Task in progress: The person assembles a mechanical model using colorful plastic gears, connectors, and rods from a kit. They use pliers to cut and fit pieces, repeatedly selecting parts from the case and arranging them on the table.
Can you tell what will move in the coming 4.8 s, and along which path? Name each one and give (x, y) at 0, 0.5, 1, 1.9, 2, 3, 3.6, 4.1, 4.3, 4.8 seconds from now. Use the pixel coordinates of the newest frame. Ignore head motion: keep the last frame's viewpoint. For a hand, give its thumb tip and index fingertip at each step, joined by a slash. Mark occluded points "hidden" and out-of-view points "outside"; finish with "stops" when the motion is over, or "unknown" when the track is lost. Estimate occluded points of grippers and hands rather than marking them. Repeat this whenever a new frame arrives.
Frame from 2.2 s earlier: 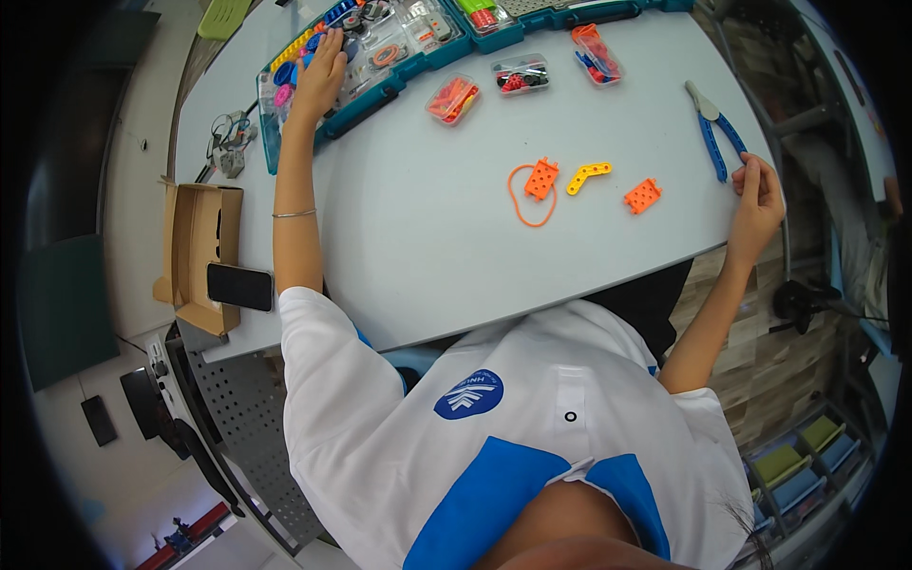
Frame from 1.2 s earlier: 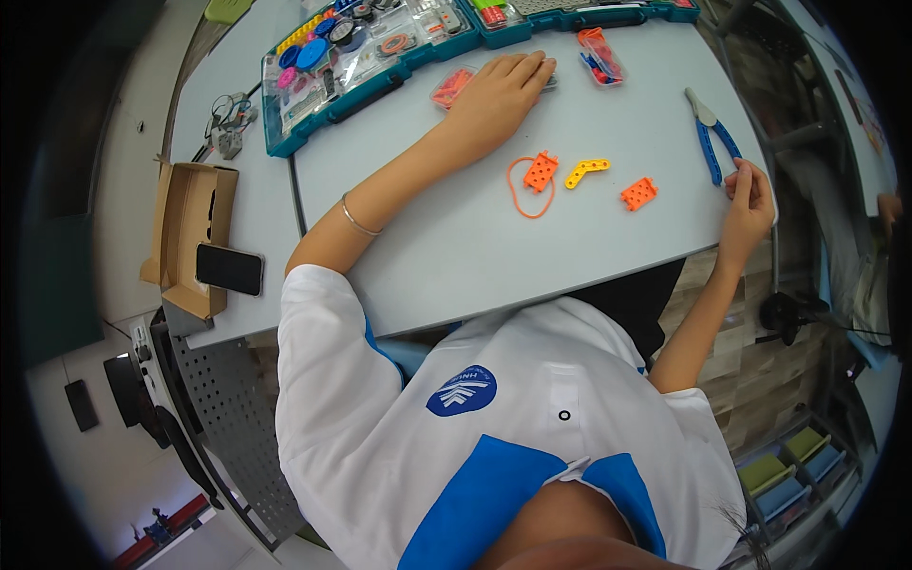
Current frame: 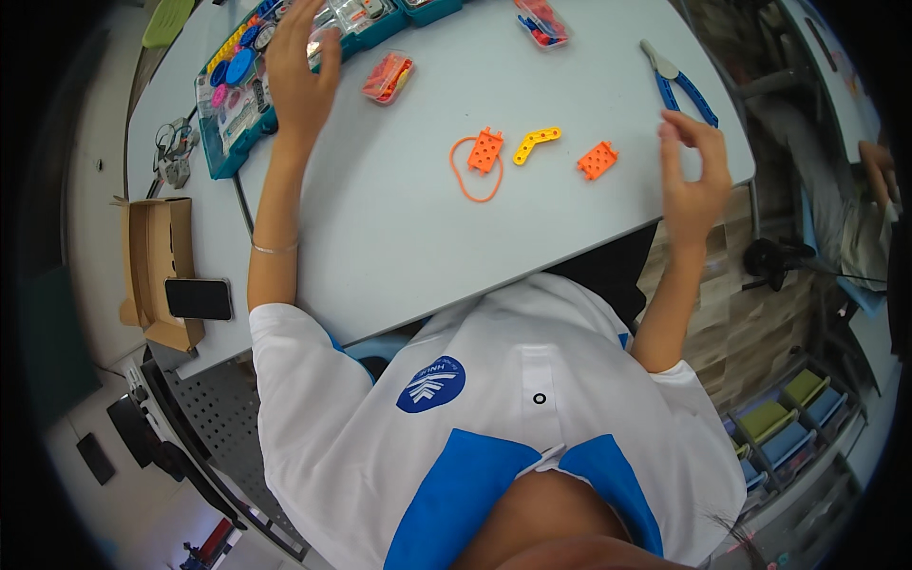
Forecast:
yellow angled beam: (534, 140) (521, 122) (490, 96) (465, 75) (473, 78) (498, 85) (494, 86) (495, 88) (505, 98) (434, 48)
blue-handled gray pliers: (671, 78) (671, 78) (576, 111) (586, 120) (582, 117) (562, 122) (560, 123) (558, 124) (558, 138) (571, 151)
small red pin: hidden hidden (511, 86) hidden hidden hidden hidden hidden hidden (549, 108)
left hand: (342, 36)/(332, 0) (508, 136)/(519, 107) (487, 89)/(507, 88) (460, 76)/(477, 74) (470, 81)/(485, 78) (488, 94)/(499, 86) (485, 92)/(492, 87) (488, 103)/(518, 87) (493, 111)/(525, 101) (433, 59)/(463, 53)
right hand: (663, 128)/(666, 114) (583, 117)/(596, 86) (577, 136)/(589, 91) (574, 147)/(591, 104) (572, 145)/(589, 102) (557, 147)/(573, 105) (558, 146)/(571, 110) (549, 153)/(567, 102) (541, 161)/(556, 113) (566, 181)/(565, 150)

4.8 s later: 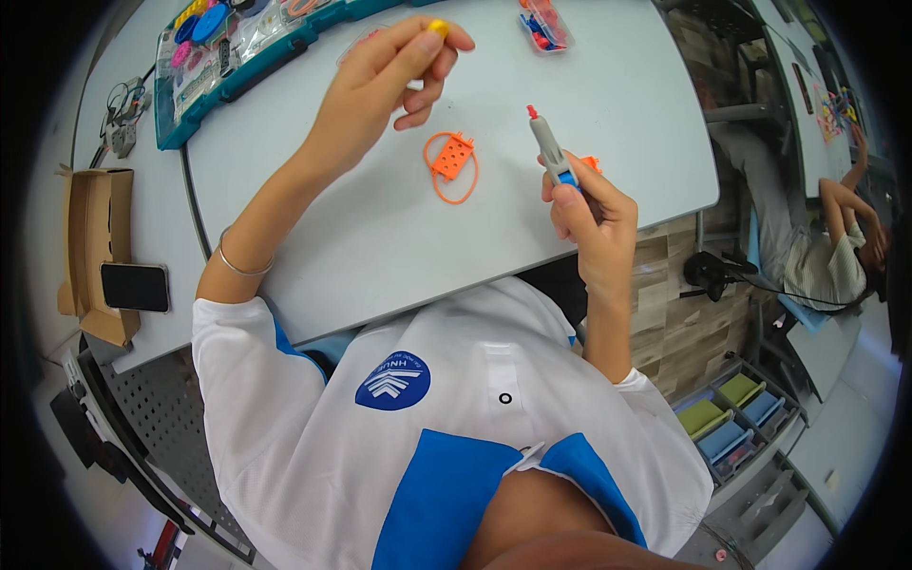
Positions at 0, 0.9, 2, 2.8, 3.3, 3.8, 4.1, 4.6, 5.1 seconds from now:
yellow angled beam: (436, 30) (394, 48) (433, 91) (470, 91) (384, 45) outside (386, 73) (315, 53) (272, 38)
blue-handled gray pliers: (557, 161) (521, 169) (496, 150) (494, 164) (483, 142) (532, 143) (544, 144) (522, 117) (457, 6)
clear box of orange and red pins: (361, 44) (361, 44) (361, 44) (361, 44) (361, 44) (367, 42) (370, 42) (341, 40) (334, 50)
small red pin: (532, 111) hidden (450, 7) (450, 7) (450, 7) (450, 7) (450, 7) (450, 7) hidden
small red pin: hidden hidden (450, 89) (445, 90) (442, 91) (444, 30) hidden hidden hidden
left hand: (436, 42)/(465, 42) (390, 54)/(386, 43) (443, 60)/(451, 105) (469, 95)/(463, 106) (429, 66)/(389, 63) (438, 18)/(403, 1) (390, 57)/(383, 51) (334, 33)/(325, 33) (308, 26)/(282, 46)
right hand: (547, 191)/(545, 158) (506, 190)/(515, 154) (472, 176)/(496, 128) (479, 172)/(491, 138) (472, 164)/(481, 134) (512, 160)/(538, 118) (521, 163)/(553, 119) (513, 132)/(538, 90) (467, 12)/(469, 4)

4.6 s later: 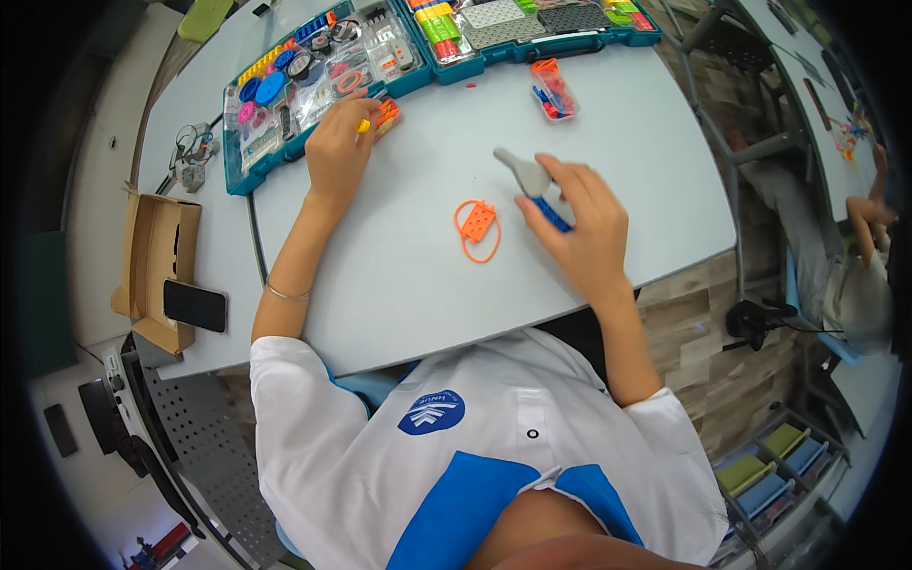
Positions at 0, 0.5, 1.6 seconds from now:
yellow angled beam: (363, 127) (326, 112) outside
blue-handled gray pliers: (536, 184) (481, 81) (626, 60)
left hand: (378, 110)/(370, 110) (356, 103)/(334, 120) outside
right hand: (529, 197)/(546, 158) (490, 86)/(491, 79) (599, 53)/(606, 53)

